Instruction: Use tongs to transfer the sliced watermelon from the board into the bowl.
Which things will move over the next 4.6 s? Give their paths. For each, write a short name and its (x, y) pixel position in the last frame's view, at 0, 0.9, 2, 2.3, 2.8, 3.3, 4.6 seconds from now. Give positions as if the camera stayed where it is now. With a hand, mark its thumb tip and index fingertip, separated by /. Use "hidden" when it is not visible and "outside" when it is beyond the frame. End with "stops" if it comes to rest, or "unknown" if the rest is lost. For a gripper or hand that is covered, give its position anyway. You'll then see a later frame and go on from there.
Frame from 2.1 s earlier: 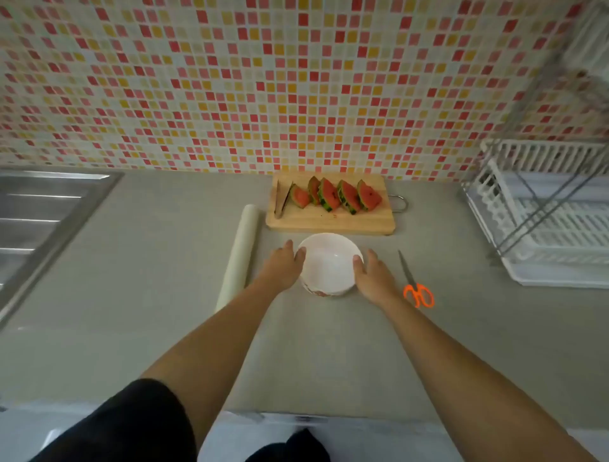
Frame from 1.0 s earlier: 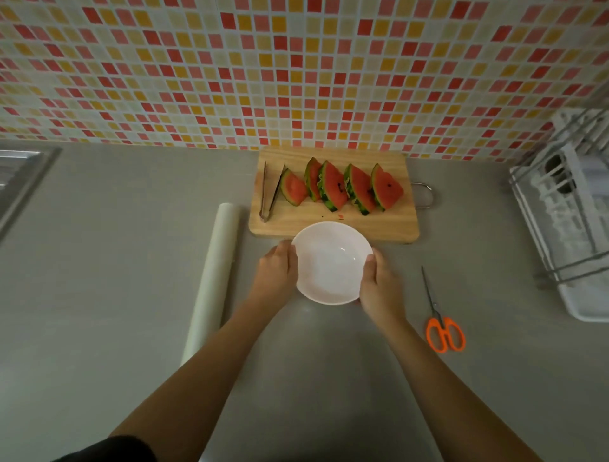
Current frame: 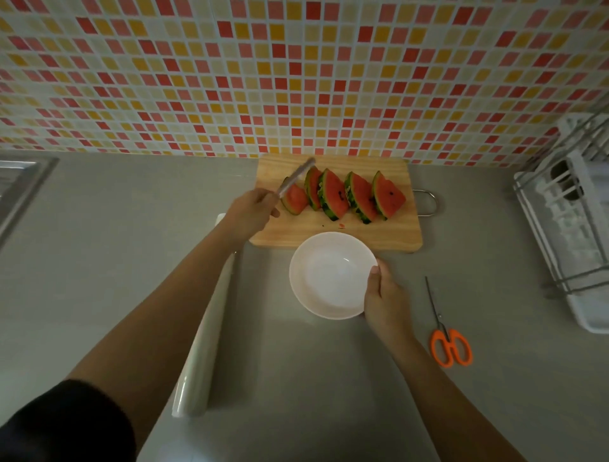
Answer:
metal tongs: (290, 181) (359, 189) (301, 258) (315, 231) (304, 236) (292, 241) (316, 209)
watermelon slice: (387, 195) (396, 199) (337, 293) (342, 310) stops
watermelon slice: (360, 197) (360, 197) (360, 197) (360, 197) (370, 203) (335, 244) (336, 303)
left hand: (279, 193)/(281, 205) (348, 189)/(342, 195) (282, 254)/(280, 260) (301, 222)/(280, 234) (333, 211)/(328, 218) (269, 230)/(266, 241) (302, 207)/(297, 216)

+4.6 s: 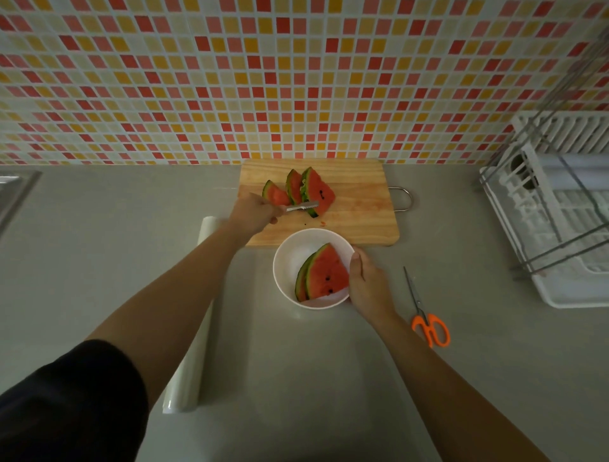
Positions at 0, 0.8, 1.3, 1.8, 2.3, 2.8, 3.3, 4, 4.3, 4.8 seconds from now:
metal tongs: (297, 208) (295, 269) (283, 239) (287, 203) (278, 249) (298, 281) (250, 208) (252, 239) (279, 273) (283, 269)
watermelon slice: (318, 192) (332, 270) (306, 286) (306, 286) (306, 286) (306, 286) (306, 286) (306, 286) (306, 286) hidden
watermelon slice: (294, 186) (294, 186) (294, 186) (301, 187) (318, 227) (333, 266) (337, 274) stops
small watermelon slice: (275, 194) (275, 194) (275, 194) (275, 194) (275, 194) (275, 194) (278, 198) (293, 221) (301, 249) (311, 266)
left hand: (284, 206)/(280, 215) (277, 264)/(275, 270) (269, 228)/(243, 240) (276, 206)/(273, 219) (256, 251)/(256, 262) (282, 272)/(263, 294) (239, 213)/(233, 240) (239, 245)/(242, 250) (270, 292)/(265, 288) (269, 267)/(268, 270)

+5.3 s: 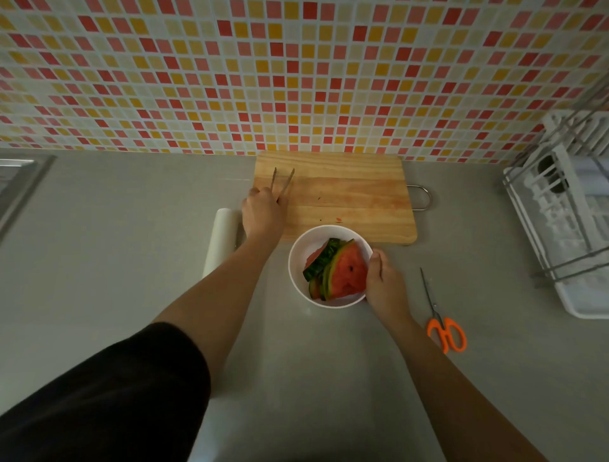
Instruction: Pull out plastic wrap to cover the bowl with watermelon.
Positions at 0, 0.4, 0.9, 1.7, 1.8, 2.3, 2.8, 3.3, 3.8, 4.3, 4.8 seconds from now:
white bowl: (331, 267) (331, 267) (331, 269) (326, 309) (326, 308) (327, 308) (330, 323) stops
roll of plastic wrap: (218, 252) (218, 252) (218, 252) (218, 252) (216, 297) (218, 294) (274, 219) (328, 214) (331, 222) (329, 220) (323, 193)
left hand: (279, 191)/(269, 201) (290, 184)/(267, 188) (295, 239)/(302, 251) (251, 276)/(247, 269) (205, 274)/(212, 272) (214, 286)/(210, 302) (272, 217)/(255, 205) (343, 224)/(319, 198) (350, 227)/(344, 186) (338, 232)/(338, 184) (335, 210)/(341, 166)
right hand: (375, 255)/(363, 261) (375, 253)/(360, 258) (372, 254)/(359, 258) (373, 295)/(360, 300) (373, 294)/(361, 297) (374, 294)/(370, 277) (389, 199)/(378, 193) (378, 93)/(370, 97) (402, 49)/(399, 43) (462, 12)/(418, 38) (431, 115)/(407, 123)

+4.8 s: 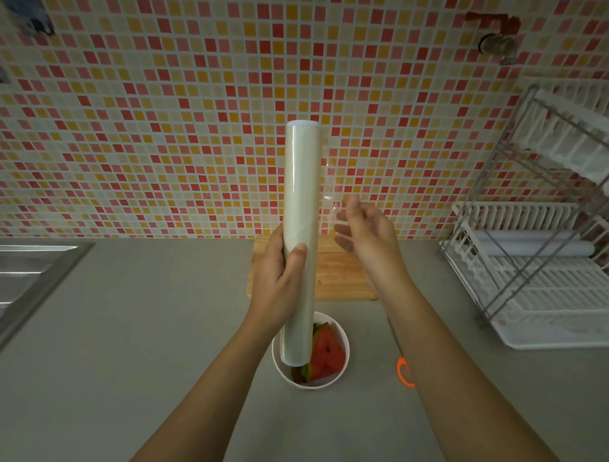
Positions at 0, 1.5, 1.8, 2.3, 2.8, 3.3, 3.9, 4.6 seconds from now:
roll of plastic wrap: (301, 243) (298, 225) (296, 220) (299, 276) (298, 300) (305, 305) (308, 316) (320, 311)
left hand: (304, 241)/(305, 219) (297, 230)/(303, 225) (295, 226)/(305, 223) (295, 260)/(308, 260) (313, 280)/(297, 272) (318, 290)/(305, 280) (319, 300)/(306, 285) (331, 296)/(319, 281)
right hand: (344, 198)/(338, 203) (322, 299)/(323, 299) (320, 320)/(322, 304) (335, 241)/(313, 263) (336, 266)/(329, 282) (352, 242)/(325, 252) (335, 228)/(329, 238) (360, 223)/(353, 230)

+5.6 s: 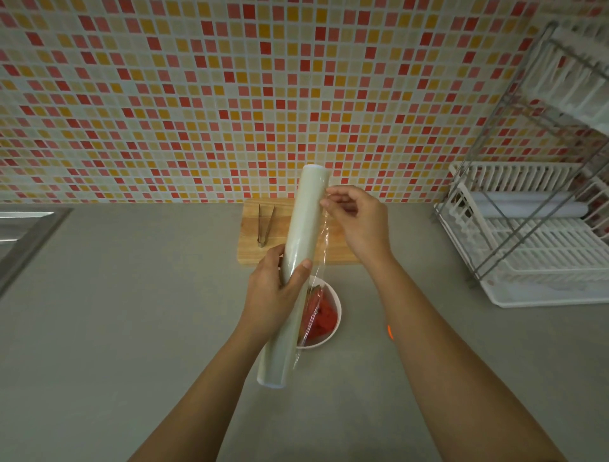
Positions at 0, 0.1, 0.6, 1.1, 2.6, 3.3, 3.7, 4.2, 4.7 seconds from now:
roll of plastic wrap: (295, 274) (294, 276) (295, 276) (297, 276) (280, 311) (266, 312) (261, 315) stops
left hand: (305, 259)/(290, 243) (305, 260)/(290, 243) (306, 261)/(290, 245) (306, 260)/(304, 257) (282, 279)/(280, 283) (274, 291)/(266, 292) (267, 290)/(264, 297) stops
right hand: (323, 199)/(325, 189) (326, 198)/(327, 190) (358, 186)/(339, 199) (335, 241)/(327, 263) (349, 284)/(337, 295) (342, 284)/(331, 292) (341, 284)/(329, 287) (340, 286)/(327, 292) (340, 291)/(338, 284)

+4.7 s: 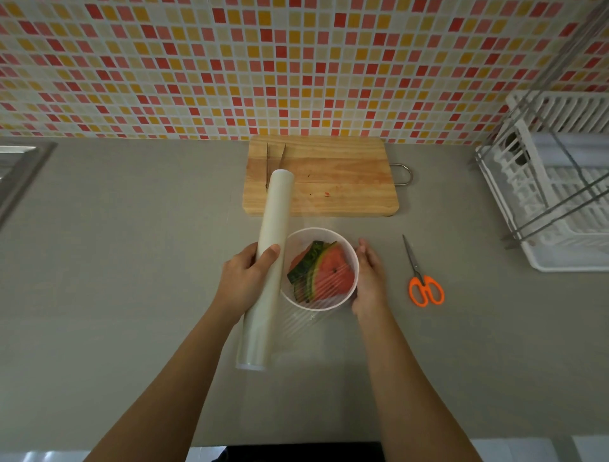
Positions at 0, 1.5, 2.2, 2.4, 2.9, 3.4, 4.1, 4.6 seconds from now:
white bowl: (319, 270) (317, 267) (334, 262) (333, 263) (334, 262) (333, 261) (346, 240) (344, 239)
roll of plastic wrap: (267, 270) (270, 270) (277, 268) (276, 270) (274, 276) (273, 270) (288, 247) (285, 246)
left hand: (272, 244)/(273, 250) (266, 241)/(262, 251) (286, 244)/(273, 251) (283, 250)/(277, 261) (286, 269)/(274, 272) (284, 285)/(275, 284) (293, 277)/(287, 278) (288, 278)/(289, 286)
right hand: (358, 248)/(356, 239) (360, 245)/(341, 249) (375, 242)/(357, 252) (374, 241)/(356, 253) (374, 238)/(356, 249) (375, 238)/(358, 250) (388, 217)/(372, 226) (387, 216)/(371, 226)

